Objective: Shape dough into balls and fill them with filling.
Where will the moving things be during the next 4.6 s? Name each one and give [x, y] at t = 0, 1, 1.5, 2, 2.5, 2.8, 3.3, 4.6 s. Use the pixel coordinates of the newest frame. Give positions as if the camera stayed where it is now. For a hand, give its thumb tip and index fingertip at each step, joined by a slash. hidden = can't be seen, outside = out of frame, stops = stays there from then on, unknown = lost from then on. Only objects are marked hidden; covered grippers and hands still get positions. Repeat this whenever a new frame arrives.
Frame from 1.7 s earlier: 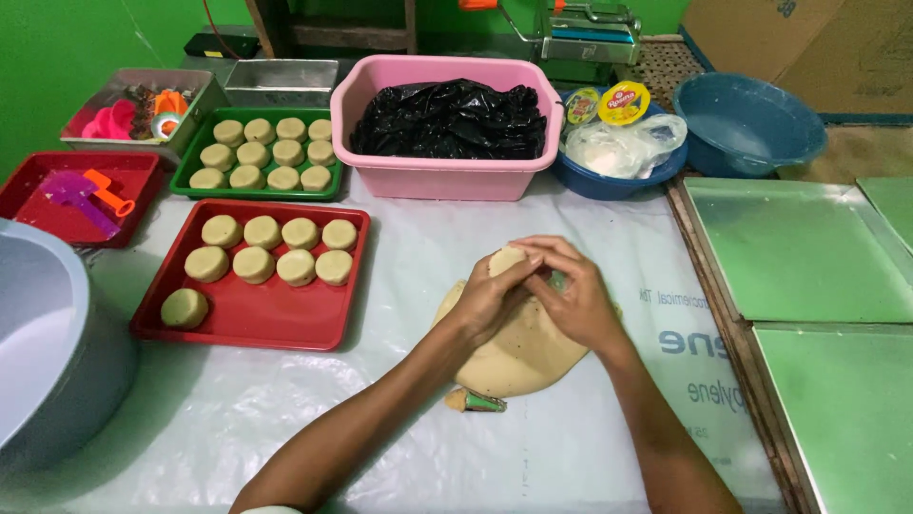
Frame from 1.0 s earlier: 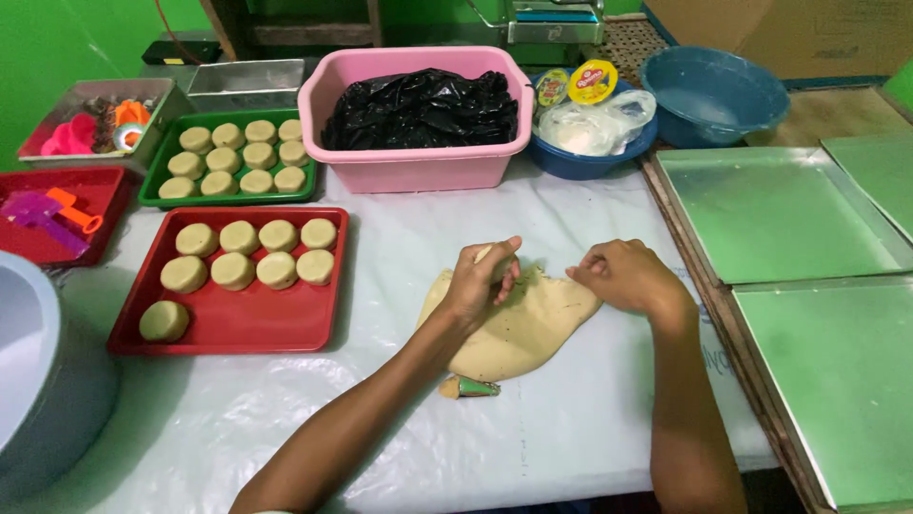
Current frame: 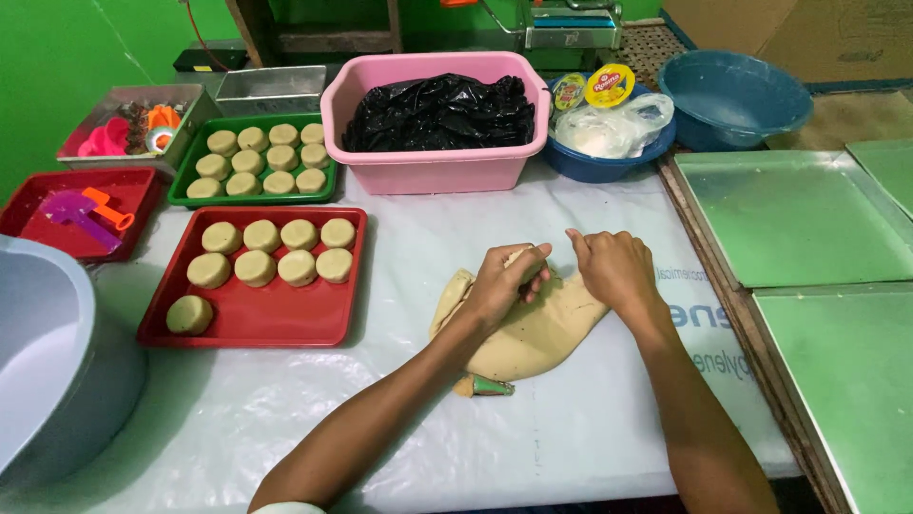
small dough ball: [519, 263] [525, 267] [514, 255] [524, 257] [509, 247] [508, 261] [506, 257] [519, 266]
left hand: [546, 251]/[549, 277] [536, 234]/[550, 272] [496, 213]/[549, 236] [547, 233]/[552, 253] [536, 236]/[542, 237] [518, 214]/[531, 258] [526, 224]/[521, 280] [527, 221]/[532, 275]
right hand: [571, 235]/[586, 268] [671, 180]/[641, 219] [535, 258]/[519, 238] [539, 251]/[532, 244] [577, 232]/[564, 235] [601, 208]/[584, 208] [585, 258]/[583, 251] [547, 318]/[581, 294]

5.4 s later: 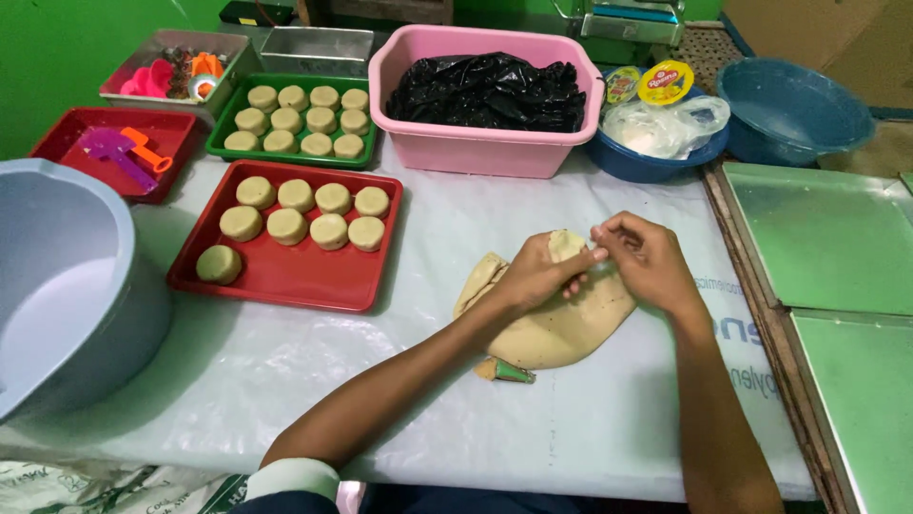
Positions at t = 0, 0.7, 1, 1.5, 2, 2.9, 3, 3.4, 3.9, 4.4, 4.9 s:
small dough ball: [565, 250] [530, 253] [527, 264] [523, 253] [518, 256] [519, 255] [520, 258] [523, 252] [559, 237] [490, 253] [490, 254]
left hand: [599, 255]/[585, 263] [539, 268]/[541, 260] [542, 270]/[535, 273] [558, 262]/[537, 272] [529, 236]/[533, 268] [532, 244]/[536, 268] [534, 243]/[537, 268] [486, 200]/[545, 230] [464, 174]/[523, 190] [468, 191]/[505, 188] [493, 186]/[526, 227]
right hand: [596, 241]/[590, 239] [523, 262]/[523, 239] [529, 266]/[527, 247] [561, 235]/[558, 216] [541, 285]/[543, 275] [549, 247]/[547, 227] [550, 242]/[551, 219] [502, 248]/[506, 208] [555, 186]/[532, 249] [493, 250]/[477, 217] [491, 236]/[486, 200]

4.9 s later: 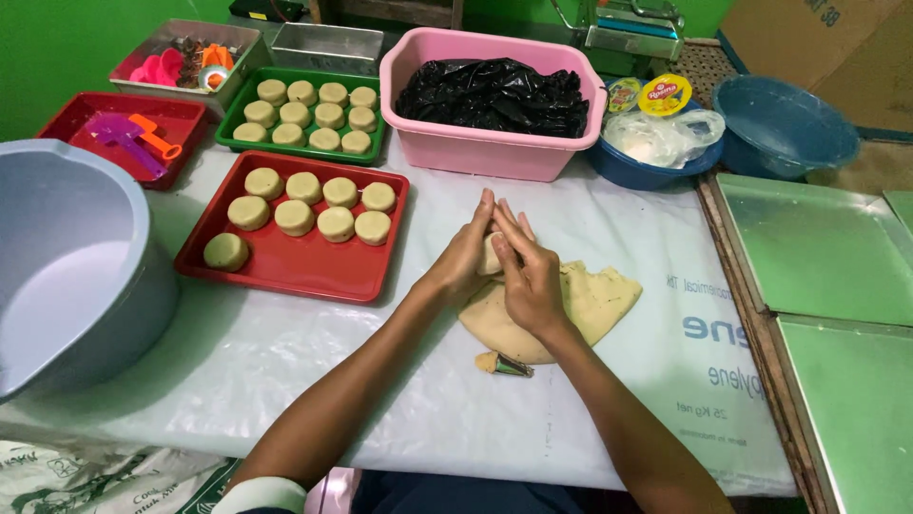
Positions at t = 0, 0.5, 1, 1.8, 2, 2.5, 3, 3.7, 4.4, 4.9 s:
small dough ball: [491, 254] [496, 244] [488, 249] [495, 249] [497, 250] [498, 252] [502, 246] [556, 258] [485, 263] [553, 273]
left hand: [497, 188]/[526, 229] [499, 193]/[514, 250] [501, 221]/[503, 232] [497, 212]/[516, 246] [500, 212]/[517, 247] [504, 209]/[518, 251] [521, 231]/[525, 250] [463, 191]/[520, 208] [458, 216]/[470, 140] [545, 302]/[532, 186]
right hand: [494, 236]/[491, 201] [511, 224]/[505, 196] [526, 236]/[524, 223] [539, 291]/[539, 282] [541, 290]/[544, 264] [541, 282]/[539, 255] [539, 213]/[532, 211] [540, 215]/[524, 246] [498, 259]/[499, 201] [591, 210]/[583, 162]

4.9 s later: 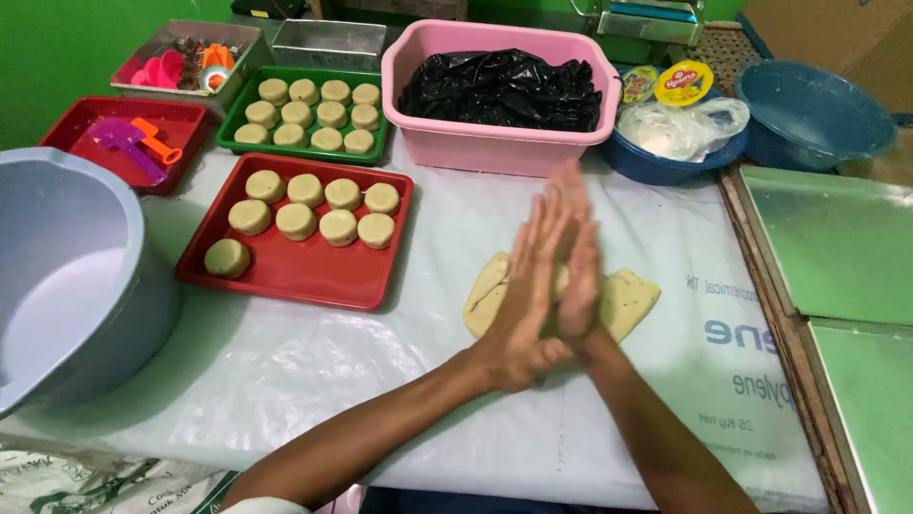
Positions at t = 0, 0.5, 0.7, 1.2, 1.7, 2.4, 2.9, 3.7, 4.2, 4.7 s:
small dough ball: [559, 280] [546, 276] [547, 275] [560, 282] [515, 280] [510, 279] [512, 277] [485, 276] [541, 291] [564, 298]
left hand: [550, 312]/[536, 190] [573, 328]/[535, 196] [572, 363]/[550, 201] [568, 341]/[546, 204] [515, 257]/[488, 160] [520, 242]/[478, 161] [523, 271]/[500, 173] [463, 210]/[455, 137] [570, 274]/[550, 197] [588, 369]/[564, 226]
right hand: [597, 215]/[589, 164] [613, 229]/[567, 166] [572, 225]/[535, 200] [623, 227]/[573, 170] [554, 263]/[508, 209] [543, 277]/[499, 210] [522, 263]/[499, 222] [507, 294]/[497, 231] [561, 252]/[525, 232] [618, 235]/[578, 185]

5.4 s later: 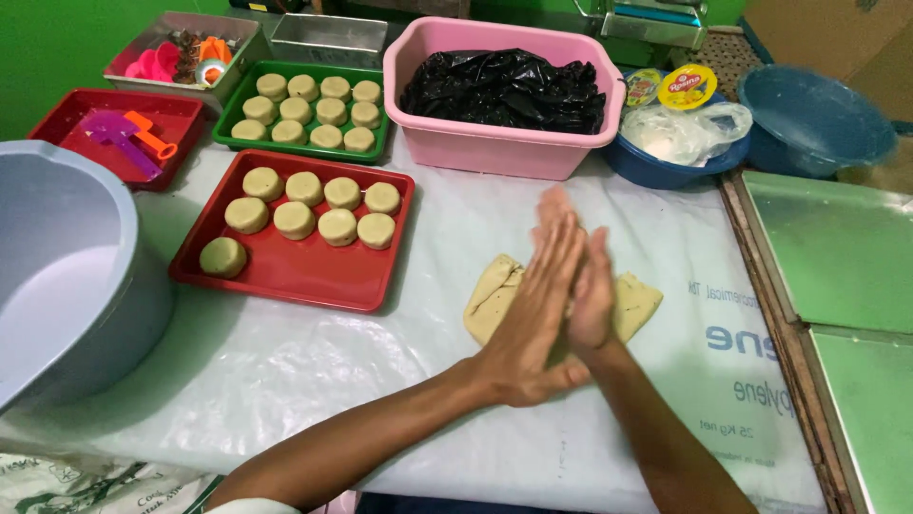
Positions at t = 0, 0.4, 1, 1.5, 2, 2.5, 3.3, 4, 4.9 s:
small dough ball: [568, 297] [518, 279] [509, 284] [558, 278] [518, 241] [516, 251] [515, 247] [525, 268] [516, 256]
left hand: [595, 381]/[582, 236] [522, 255]/[496, 162] [503, 255]/[500, 160] [571, 290]/[552, 218] [529, 238]/[518, 202] [527, 256]/[506, 194] [526, 262]/[503, 200] [536, 275]/[518, 202] [530, 256]/[507, 199]
right hand: [623, 237]/[574, 207] [555, 267]/[512, 205] [533, 283]/[508, 216] [667, 218]/[611, 190] [503, 263]/[528, 197] [498, 279]/[508, 215] [499, 274]/[514, 221] [487, 276]/[501, 247] [499, 281]/[502, 226]

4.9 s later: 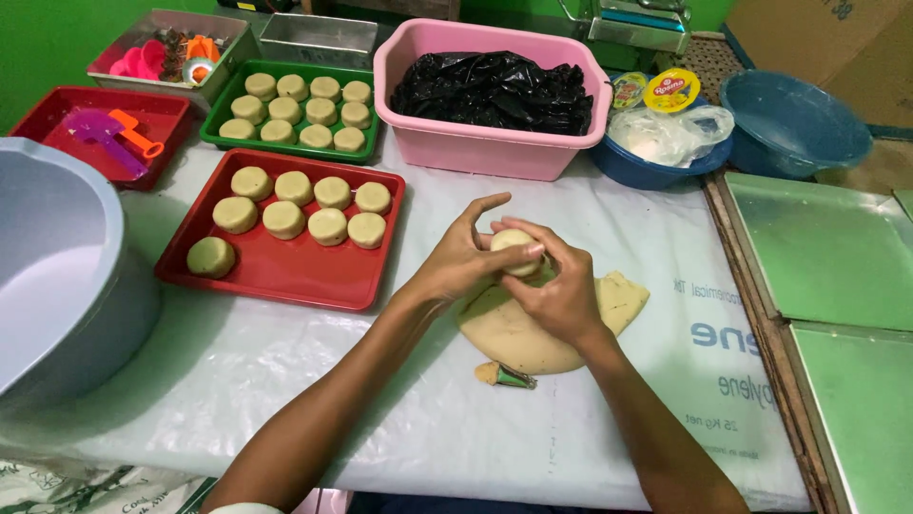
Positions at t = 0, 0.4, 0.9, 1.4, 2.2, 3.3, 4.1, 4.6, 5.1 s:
small dough ball: [515, 251] [515, 273] [523, 255] [531, 265] [529, 239] [526, 257] [528, 263] [513, 238] [511, 237]
left hand: [529, 252]/[506, 196] [532, 268]/[512, 202] [535, 274]/[516, 189] [537, 268]/[523, 194] [503, 200]/[524, 202] [538, 276]/[515, 215] [537, 252]/[515, 213] [529, 240]/[510, 197] [545, 259]/[531, 243]
right hand: [498, 276]/[502, 222] [484, 286]/[489, 249] [499, 279]/[501, 217] [499, 280]/[507, 239] [500, 262]/[517, 203] [508, 276]/[503, 243] [499, 271]/[501, 242] [506, 268]/[518, 208] [523, 254]/[515, 223]

